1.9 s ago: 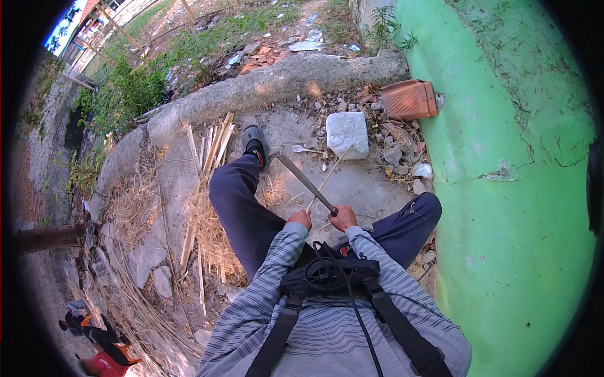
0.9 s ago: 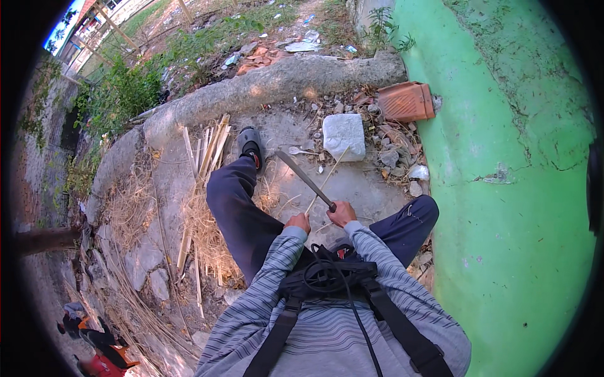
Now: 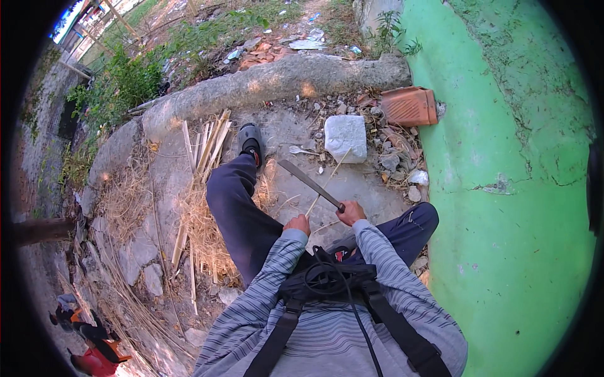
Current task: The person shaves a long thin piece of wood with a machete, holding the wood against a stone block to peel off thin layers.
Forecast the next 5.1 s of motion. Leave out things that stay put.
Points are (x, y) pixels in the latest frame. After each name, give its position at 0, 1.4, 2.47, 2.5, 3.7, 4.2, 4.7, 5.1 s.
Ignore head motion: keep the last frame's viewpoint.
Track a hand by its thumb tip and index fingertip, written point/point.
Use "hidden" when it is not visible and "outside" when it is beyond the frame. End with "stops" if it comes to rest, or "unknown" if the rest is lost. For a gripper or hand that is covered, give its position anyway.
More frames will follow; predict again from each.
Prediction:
machete: (312, 185) (329, 169) (321, 151) (319, 149) (289, 159) (326, 160) (363, 191) (315, 217)
long thin wooden strip: (326, 185) (332, 175) (326, 181) (325, 180) (298, 195) (292, 209) (292, 191) (309, 186)
left hand: (308, 217)/(302, 221) (321, 197)/(319, 207) (304, 215)/(299, 214) (303, 216)/(297, 215) (277, 242)/(273, 243) (271, 256)/(269, 261) (273, 237)/(270, 245) (285, 231)/(282, 243)
right hand: (340, 208)/(342, 205) (339, 202)/(344, 203) (339, 188)/(342, 186) (337, 188)/(340, 186) (318, 188)/(323, 183) (335, 196)/(340, 197) (354, 212)/(355, 218) (328, 241)/(332, 240)

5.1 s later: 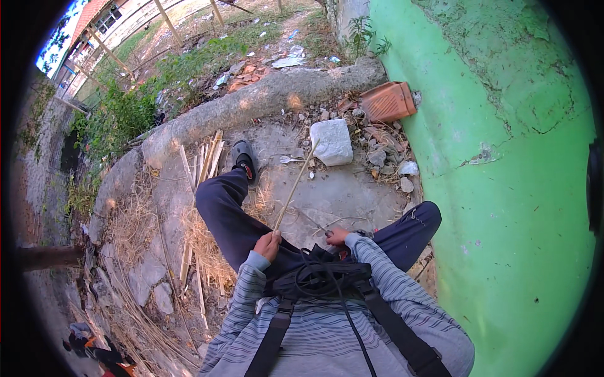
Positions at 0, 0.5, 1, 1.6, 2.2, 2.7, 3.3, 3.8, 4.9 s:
machete: (311, 221) (343, 182) (324, 178) (295, 194) (293, 191) (286, 195) (290, 197) stops
long thin wooden strip: (295, 187) (288, 164) (312, 182) (316, 189) (316, 186) (313, 182) (311, 188) (311, 183) (314, 182)
left hand: (278, 230)/(277, 243) (278, 210)/(282, 223) (302, 219)/(304, 224) (305, 220)/(304, 229) (305, 219)/(303, 227) (302, 217)/(300, 225) (300, 230)/(292, 229) (299, 218)/(297, 224) (305, 217)/(301, 221)
right hand: (327, 242)/(331, 242) (342, 207)/(346, 214) (340, 212)/(342, 213) (319, 218)/(325, 223) (316, 216)/(324, 218) (313, 219)/(322, 219) (315, 222)/(322, 222) (313, 222)/(320, 224) (316, 219)/(322, 216)

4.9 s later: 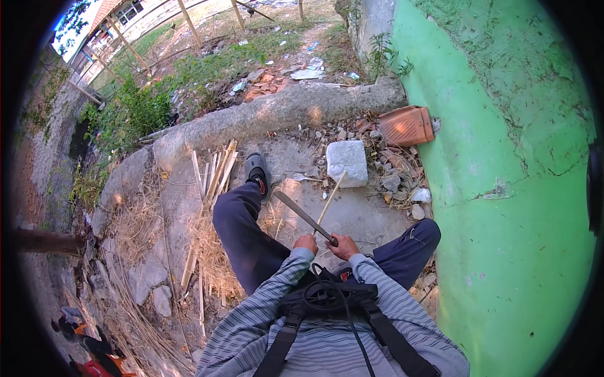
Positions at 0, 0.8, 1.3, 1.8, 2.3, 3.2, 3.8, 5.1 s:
machete: (305, 217) (305, 216) (303, 221) (307, 212) (312, 200) (309, 178) (303, 171) (322, 160)
long thin wooden strip: (327, 205) (328, 205) (328, 205) (331, 202) (337, 199) (324, 199) (315, 204) (309, 216)
thin wood shaving: hidden hidden hidden hidden hidden (331, 188) (341, 182) (377, 181)
left hand: (316, 239)/(311, 242) (316, 239)/(311, 242) (315, 239)/(311, 242) (317, 239)/(313, 241) (318, 242)/(313, 243) (301, 251)/(297, 253) (293, 257)/(291, 261) (281, 273)/(278, 277)
right hand: (327, 242)/(333, 240) (331, 240)/(334, 239) (333, 242)/(336, 240) (335, 235)/(338, 234) (339, 225)/(343, 224) (335, 214)/(340, 211) (337, 200)/(341, 195) (348, 195)/(351, 189)

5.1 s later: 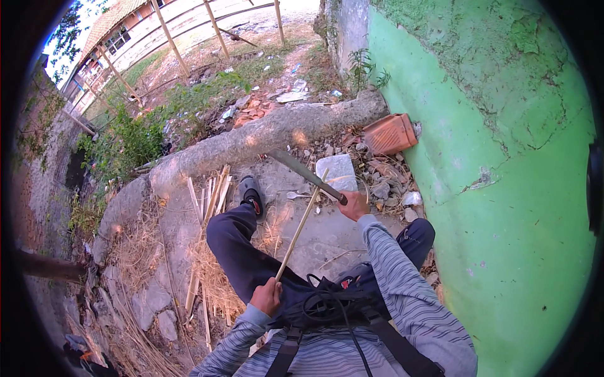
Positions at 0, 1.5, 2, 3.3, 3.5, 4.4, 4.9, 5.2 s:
machete: (308, 175) (285, 199) (284, 212) (365, 221) (358, 224) (365, 223) (320, 251) (309, 267)
long thin wooden strip: (300, 227) (284, 258) (281, 267) (280, 217) (283, 216) stops
thin wood shaving: (362, 188) (318, 211) (318, 211) hidden hidden hidden hidden hidden
left hand: (279, 284)/(277, 288) (271, 308)/(268, 313) (271, 315)/(269, 320) (269, 274)/(272, 282) (272, 272)/(275, 281) (273, 271)/(277, 279) stops
right hand: (335, 205)/(338, 199) (313, 228)/(316, 227) (314, 235)/(317, 234) (360, 246)/(363, 249) (357, 249)/(360, 252) (360, 248)/(364, 248) (338, 272)/(340, 267) (330, 280)/(329, 274)

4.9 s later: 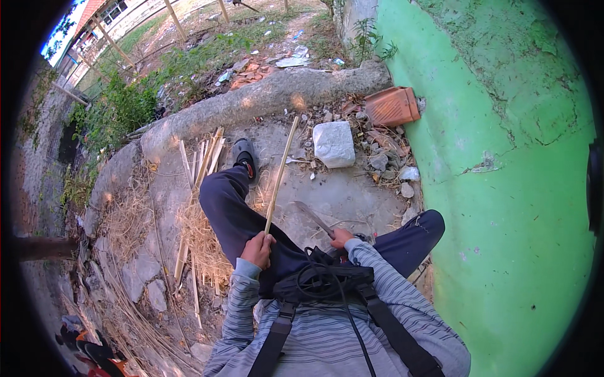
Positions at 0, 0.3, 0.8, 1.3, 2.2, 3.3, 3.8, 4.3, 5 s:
machete: (315, 218) (302, 233) (370, 207) (316, 190) (312, 180) (293, 190) (301, 192) (304, 189) (295, 197)
long thin wooden strip: (281, 176) (284, 176) (310, 153) (322, 182) (323, 182) (322, 183) (322, 180) (322, 182) (318, 187)
left hand: (270, 236)/(273, 244) (270, 235)/(275, 243) (295, 202)/(297, 212) (309, 212)/(306, 213) (308, 215)/(304, 216) (305, 220)/(304, 217) (309, 216)/(304, 217) (310, 216)/(303, 219) (302, 221)/(300, 229)
right hand: (332, 241)/(334, 237) (324, 249)/(323, 242) (362, 208)/(359, 217) (328, 220)/(336, 221) (327, 206)/(332, 212) (318, 210)/(326, 214) (322, 217)/(330, 215) (327, 212)/(333, 211) (323, 219)/(328, 217)

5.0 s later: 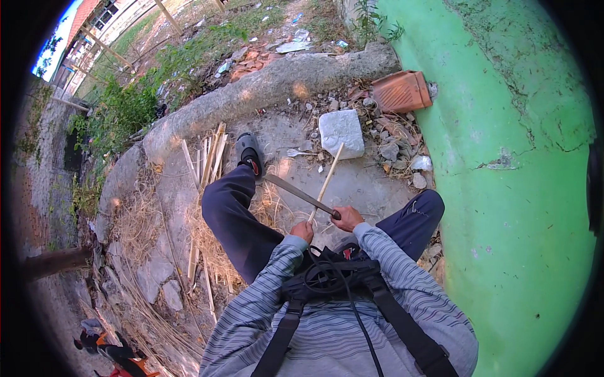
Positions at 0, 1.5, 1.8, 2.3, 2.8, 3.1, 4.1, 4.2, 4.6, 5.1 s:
machete: (302, 195) (315, 179) (317, 179) (325, 172) (320, 163) (292, 174) (267, 143) (268, 143) (268, 143) (264, 157)
long thin wooden strip: (326, 184) (326, 184) (328, 183) (328, 183) (323, 184) (313, 175) (275, 201) (275, 201) (268, 217) (266, 207)
left hand: (311, 220)/(309, 227) (313, 220)/(311, 226) (313, 220)/(312, 225) (314, 220)/(311, 225) (305, 230)/(303, 236) (299, 230)/(298, 235) (263, 264)/(264, 272) (262, 268)/(263, 276) (257, 273)/(257, 280) (255, 275)/(255, 282)
right hand: (332, 217)/(337, 214) (333, 211)/(339, 208) (335, 212)/(340, 210) (345, 204)/(348, 204) (346, 195)/(348, 193) (332, 198)/(333, 194) (306, 174)/(309, 170) (307, 171)/(308, 166) (305, 170)/(307, 166) (305, 180)/(305, 174)

